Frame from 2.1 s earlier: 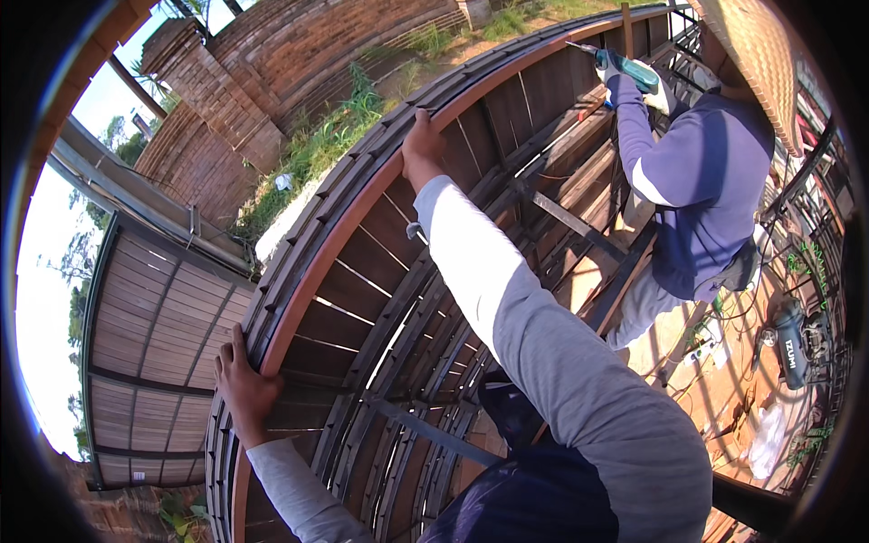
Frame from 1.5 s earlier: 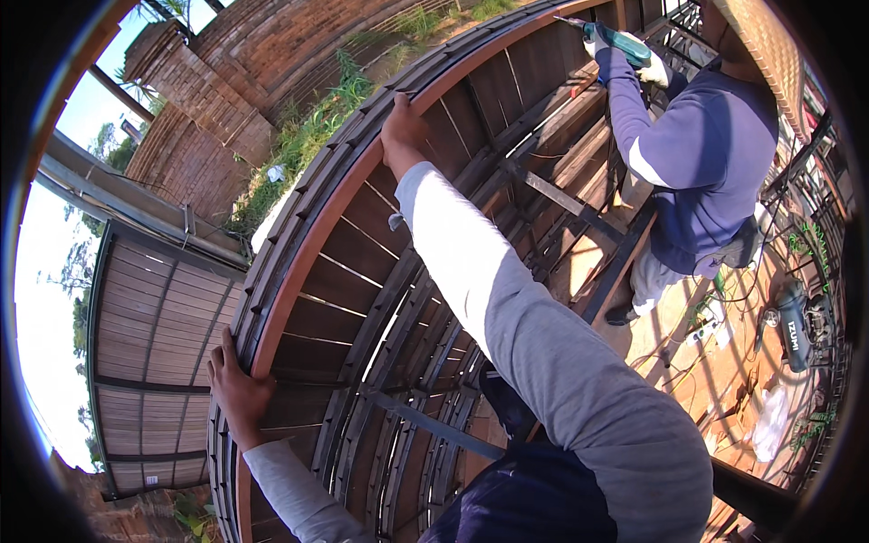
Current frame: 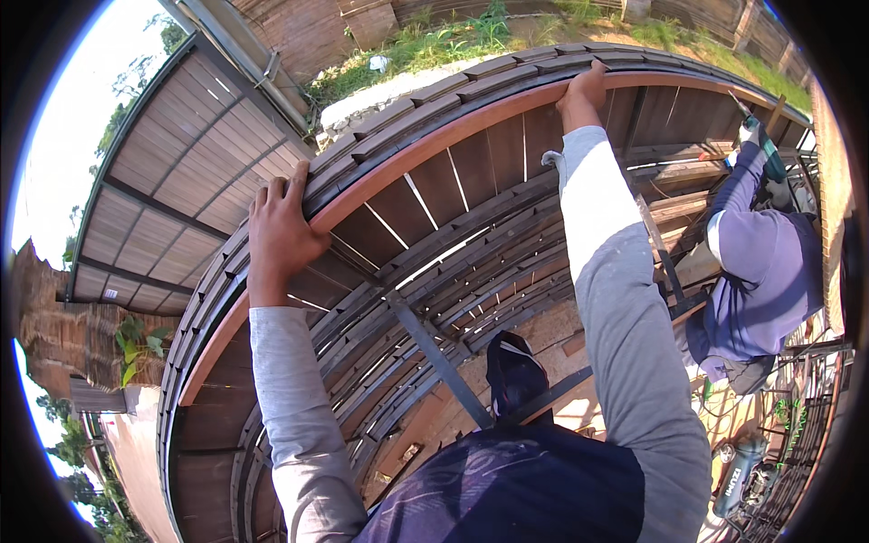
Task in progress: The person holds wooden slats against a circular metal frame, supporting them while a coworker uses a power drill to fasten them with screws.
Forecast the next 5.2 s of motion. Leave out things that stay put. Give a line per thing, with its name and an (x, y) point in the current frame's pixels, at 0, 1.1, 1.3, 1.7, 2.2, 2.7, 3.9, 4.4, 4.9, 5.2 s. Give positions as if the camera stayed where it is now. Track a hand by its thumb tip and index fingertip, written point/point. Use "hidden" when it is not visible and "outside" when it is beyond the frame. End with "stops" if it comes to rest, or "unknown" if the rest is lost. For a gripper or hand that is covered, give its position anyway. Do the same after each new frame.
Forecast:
long reddish-brown wooden slat: (462, 128) (477, 121) (480, 118) (456, 132) (464, 129) (457, 121) (505, 114) (486, 123) (424, 155) (415, 159)
left hand: (314, 231)/(302, 160) (313, 234)/(299, 161) (313, 233)/(299, 162) (319, 232)/(303, 160) (344, 224)/(317, 158) (367, 194)/(331, 142) (319, 234)/(301, 162) stops
right hand: (601, 59)/(581, 67) (597, 63)/(571, 71) (593, 61)/(573, 73) (598, 58)/(578, 64) (601, 62)/(597, 75) (588, 59)/(601, 57) (597, 63)/(577, 75) (585, 64)/(613, 88) (464, 163)/(434, 87) (450, 145)/(411, 98)

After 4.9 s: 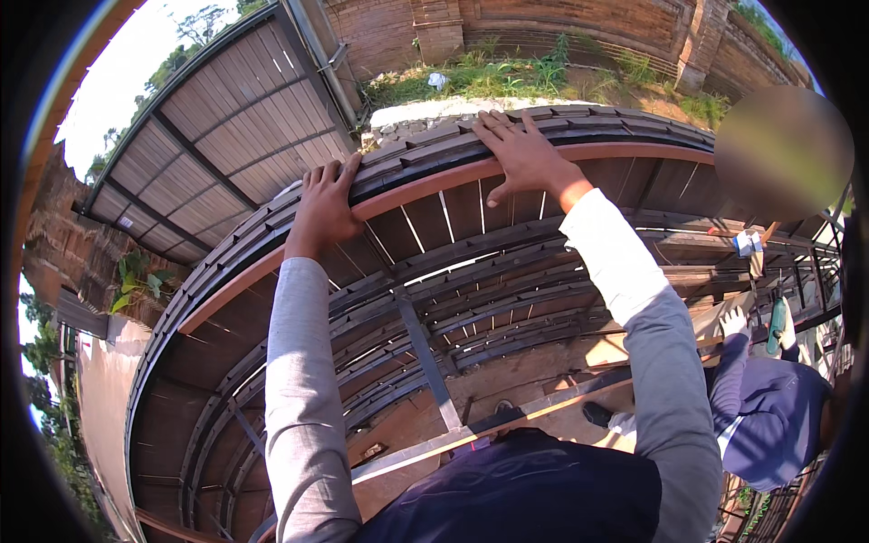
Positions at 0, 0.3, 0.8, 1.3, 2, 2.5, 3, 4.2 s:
long reddish-brown wooden slat: (462, 174) (453, 175) (447, 170) (445, 165) (448, 162) (461, 163) (492, 148) (434, 168)
left hand: (356, 219)/(359, 151) (353, 217)/(359, 150) (351, 206)/(360, 149) (353, 205)/(360, 147) (356, 213)/(355, 148) (380, 199)/(370, 145) (368, 200)/(359, 143) (356, 226)/(323, 155)
right hand: (493, 189)/(484, 118) (485, 171)/(463, 123) (482, 166)/(464, 116) (482, 162)/(461, 111) (477, 163)/(458, 115) (477, 169)/(460, 120) (464, 172)/(454, 126) (499, 162)/(472, 112)

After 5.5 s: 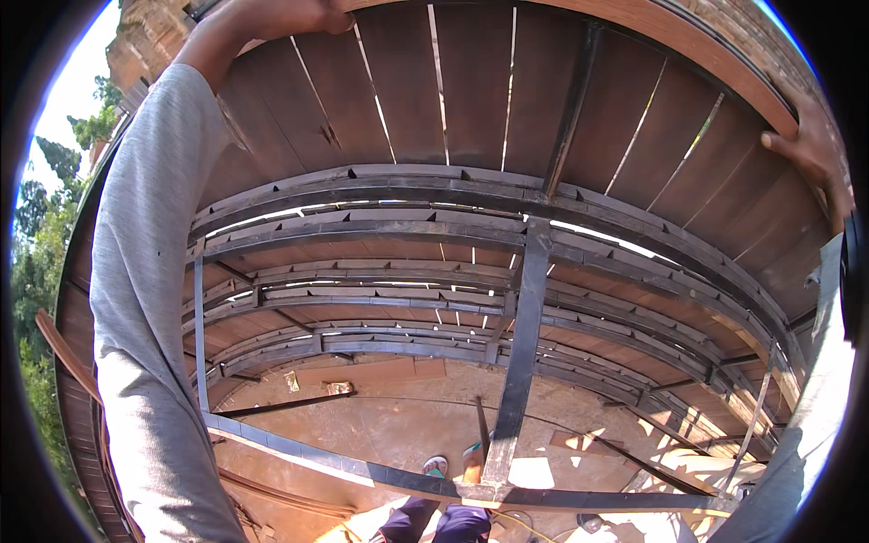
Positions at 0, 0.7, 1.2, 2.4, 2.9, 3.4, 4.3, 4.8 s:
long reddish-brown wooden slat: (665, 27) (702, 31) (711, 89) (713, 125) (681, 102) (678, 96) (675, 113) (710, 112)
left hand: (342, 17)/outside (329, 8)/outside (344, 43)/outside (299, 40)/(293, 35) (351, 62)/(341, 48) (355, 65)/(342, 38) (432, 80)/outside (468, 74)/outside
right hand: (772, 137)/(775, 69) (765, 132)/(766, 67) (738, 145)/(744, 74) (736, 151)/(732, 83) (765, 179)/(759, 100) (759, 171)/(754, 95) (761, 183)/(755, 96) (765, 169)/(759, 87)

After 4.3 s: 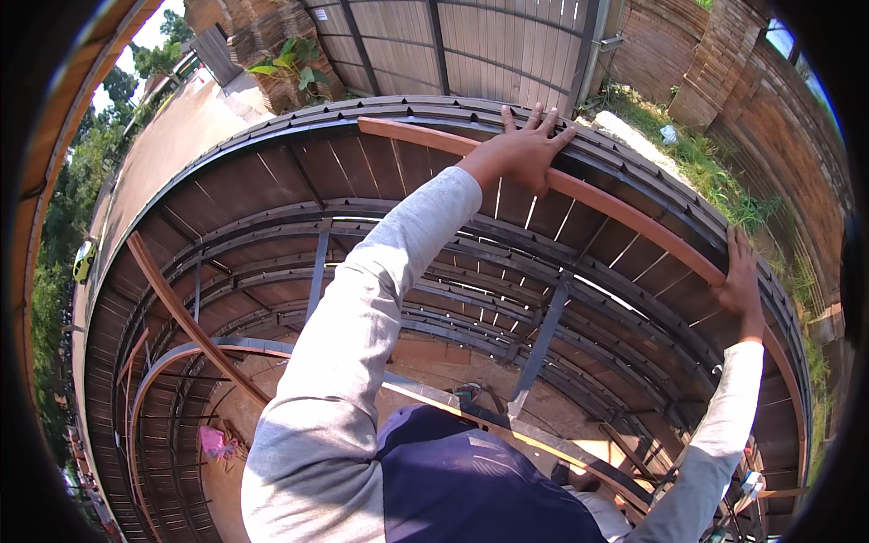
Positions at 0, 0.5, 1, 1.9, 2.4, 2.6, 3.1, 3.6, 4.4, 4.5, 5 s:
long reddish-brown wooden slat: (659, 235) (678, 240) (691, 235) (717, 244) (722, 255) (734, 268) (752, 289) stops
left hand: (534, 190)/(572, 128) (554, 193)/(585, 132) (623, 196)/(653, 159) (660, 239)/(696, 173) (686, 244)/(710, 199) (681, 237)/(708, 191) (677, 237)/(704, 191) (679, 239)/(705, 191) (688, 252)/(708, 197) (692, 252)/(711, 198) (694, 247)/(711, 198)
right hand: (719, 280)/(731, 225) (718, 274)/(731, 223) (711, 260)/(727, 215) (697, 255)/(720, 217) (701, 262)/(725, 212) (732, 306)/(769, 261) (761, 325)/(786, 302) stops

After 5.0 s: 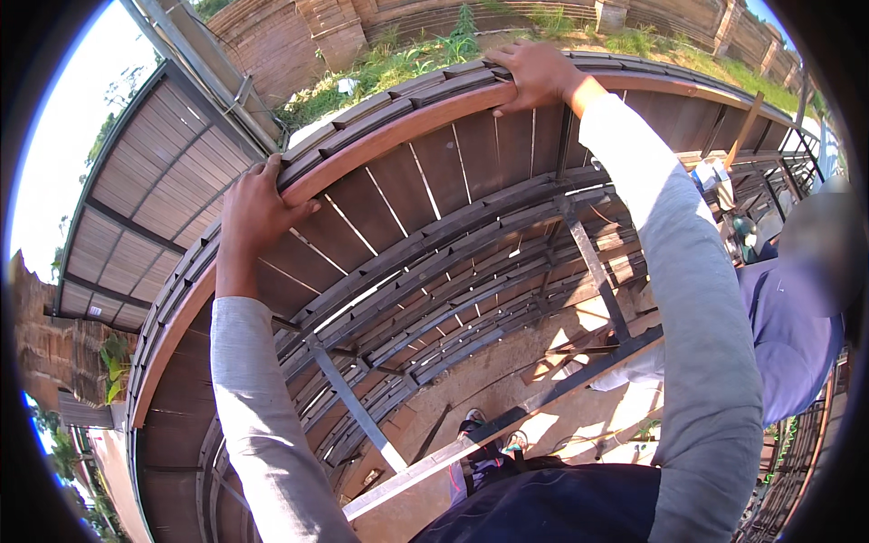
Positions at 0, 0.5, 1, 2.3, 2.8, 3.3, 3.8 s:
long reddish-brown wooden slat: (418, 121) (416, 121) (420, 120) (396, 116) (393, 128) (387, 132) (351, 156)
left hand: (312, 205)/(275, 155) (312, 206)/(275, 156) (303, 209)/(270, 156) (288, 204)/(262, 153) (302, 207)/(270, 160) (312, 202)/(276, 154) (324, 199)/(287, 159)
right hand: (497, 112)/(485, 54) (499, 111)/(487, 54) (491, 114)/(483, 58) (494, 110)/(491, 56) (501, 110)/(488, 56) (515, 97)/(493, 46) (528, 97)/(501, 46)

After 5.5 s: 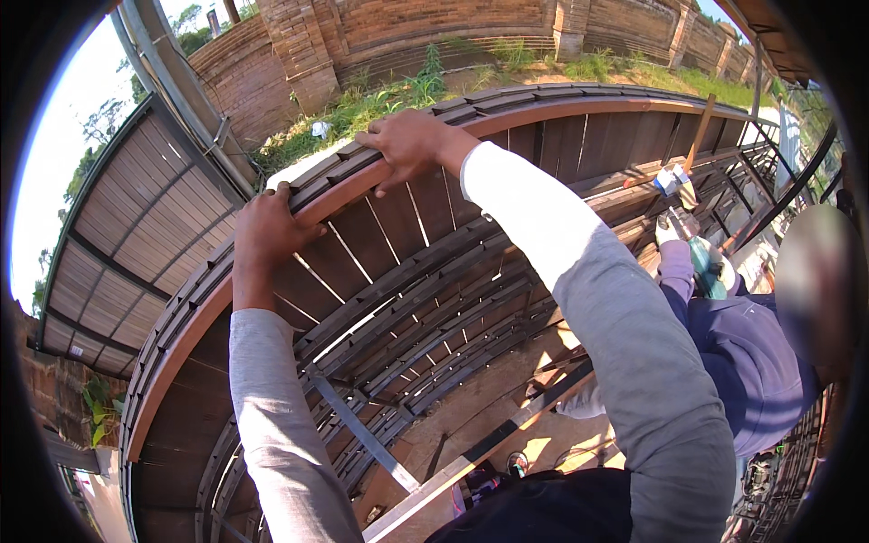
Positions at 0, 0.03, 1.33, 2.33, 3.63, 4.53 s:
long reddish-brown wooden slat: (373, 174) (374, 173) (373, 174) (373, 172) (383, 168) (408, 156)
right hand: (383, 194)/(364, 140) (384, 194)/(365, 140) (380, 196)/(361, 140) (381, 194)/(359, 138) (378, 196)/(359, 144) (485, 137)/(451, 94)

